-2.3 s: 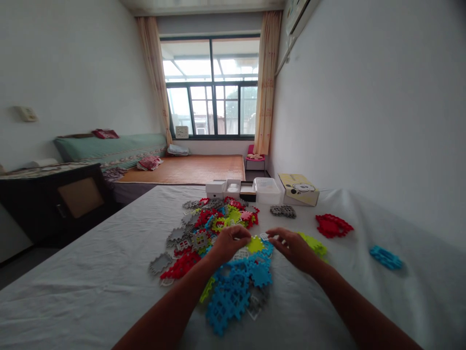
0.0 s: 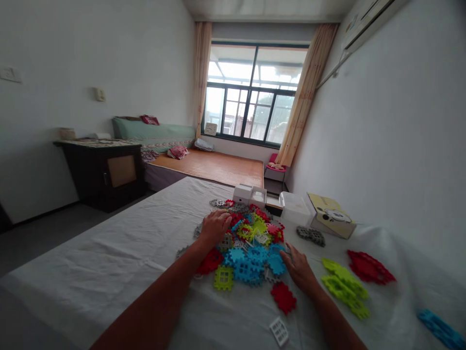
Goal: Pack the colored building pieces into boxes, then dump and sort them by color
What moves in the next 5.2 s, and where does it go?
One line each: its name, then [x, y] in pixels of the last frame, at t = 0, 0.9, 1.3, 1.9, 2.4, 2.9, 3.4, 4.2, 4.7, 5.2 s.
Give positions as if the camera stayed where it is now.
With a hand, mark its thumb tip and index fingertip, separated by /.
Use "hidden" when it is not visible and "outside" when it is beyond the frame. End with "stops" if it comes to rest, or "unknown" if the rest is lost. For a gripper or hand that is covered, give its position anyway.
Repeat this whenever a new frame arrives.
solid blue building piece: [277, 262] [276, 258] [279, 259] [280, 262] [280, 257] [309, 254] [446, 324] hidden hidden hidden
blue square frame piece: hidden hidden hidden hidden hidden hidden hidden [273, 253] [294, 249] [438, 309]
left hand: [232, 218]/[233, 217] [238, 243]/[241, 242] [242, 245]/[240, 248] [241, 240]/[239, 246] [240, 239]/[240, 245] [240, 238]/[239, 243] [239, 239]/[241, 239] [232, 232]/[235, 234] stops
right hand: [283, 252]/[282, 242] [280, 251]/[276, 245] [283, 251]/[278, 247] [289, 248]/[286, 250] [289, 252]/[284, 252] [317, 251]/[313, 248] outside [278, 257]/[274, 247] [300, 248]/[298, 243] [452, 312]/[455, 309]

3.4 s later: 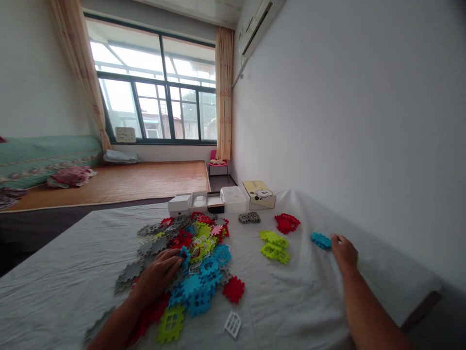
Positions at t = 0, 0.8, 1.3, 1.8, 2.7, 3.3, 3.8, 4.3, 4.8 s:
blue square frame piece: hidden [219, 258] [237, 243] [318, 233] hidden hidden hidden hidden hidden
small blue building piece: [184, 256] [179, 254] [176, 253] [176, 253] [194, 270] hidden hidden hidden hidden
left hand: [181, 264]/[184, 262] [169, 263]/[174, 262] [170, 261]/[173, 259] [170, 260]/[172, 259] [191, 271]/[196, 267] [197, 295]/[200, 279] [183, 271]/[186, 266] [178, 263]/[186, 259] [176, 264]/[186, 254]
right hand: [332, 237]/[330, 239] [224, 260]/[219, 252] [240, 240]/[239, 235] [322, 232]/[323, 228] [200, 272]/[193, 269] unknown

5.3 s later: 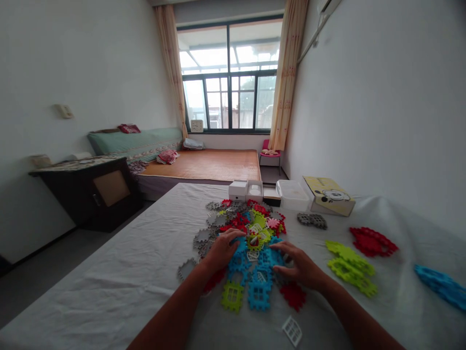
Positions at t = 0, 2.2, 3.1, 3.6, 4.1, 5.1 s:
blue toothed building piece: hidden [280, 244] [278, 247] [282, 247] [283, 247] outside
left hand: [239, 244]/[247, 236] [244, 238]/[245, 237] [234, 236]/[239, 236] [235, 239]/[241, 238] [235, 240]/[241, 239] [234, 237]/[238, 235]

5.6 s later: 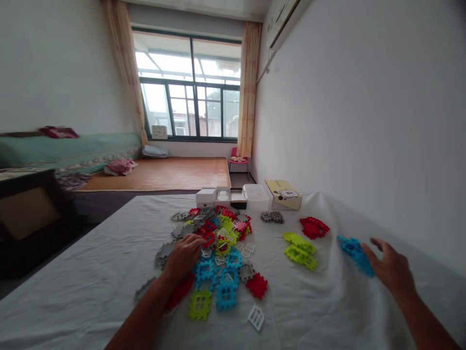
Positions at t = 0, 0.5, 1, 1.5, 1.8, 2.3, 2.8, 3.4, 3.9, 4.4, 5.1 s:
blue open frame piece: [234, 259] [234, 261] [266, 242] [363, 249] hidden hidden hidden hidden hidden hidden hidden
blue round-hole piece: hidden hidden [244, 265] [244, 265] [244, 265] [247, 253] [370, 244] hidden hidden hidden hidden
right hand: [349, 242]/[352, 236] [233, 270]/[230, 254] [266, 248]/[265, 236] [353, 245]/[360, 240] [265, 260]/[259, 248] [249, 256]/[243, 254] [367, 240]/[367, 240] [241, 260]/[236, 252] [242, 263]/[235, 251] [237, 256]/[234, 254] [236, 261]/[233, 255]

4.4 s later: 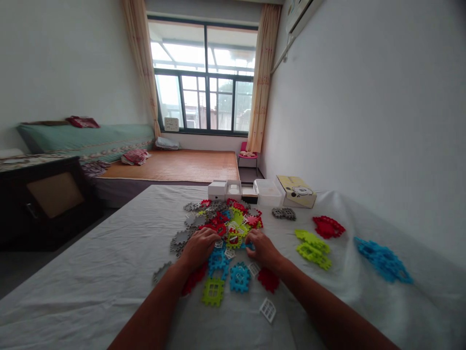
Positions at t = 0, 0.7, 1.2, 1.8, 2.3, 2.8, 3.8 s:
blue building tile: [250, 246] [249, 250] [300, 223] hidden hidden hidden hidden
left hand: [216, 242]/[222, 242] [216, 242]/[222, 243] [215, 240]/[220, 240] [215, 239]/[220, 239] [215, 241]/[220, 241] [215, 241]/[219, 241] [203, 233]/[208, 231]
right hand: [248, 249]/[246, 246] [247, 253]/[245, 248] [309, 231]/[305, 226] [398, 247]/[399, 248] [285, 248]/[279, 242] [259, 262]/[251, 249] [232, 268]/[224, 258]

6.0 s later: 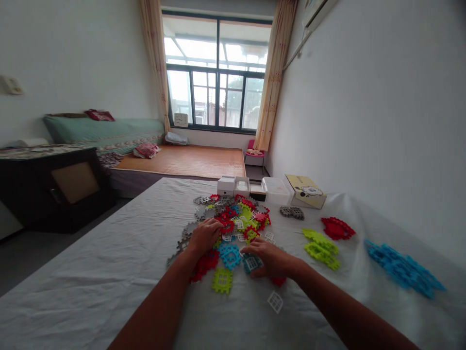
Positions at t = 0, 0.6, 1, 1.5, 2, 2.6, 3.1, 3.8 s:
blue window piece: [252, 263] [272, 247] [287, 239] [403, 262] hidden hidden hidden hidden
blue cut-out building piece: [230, 256] [230, 256] [230, 256] [230, 256] [230, 256] [259, 245] hidden hidden
right hand: [252, 280]/[240, 254] [278, 243]/[269, 235] [297, 237]/[286, 228] [403, 250]/[410, 252] [251, 271]/[240, 252] [265, 252]/[259, 240] unknown

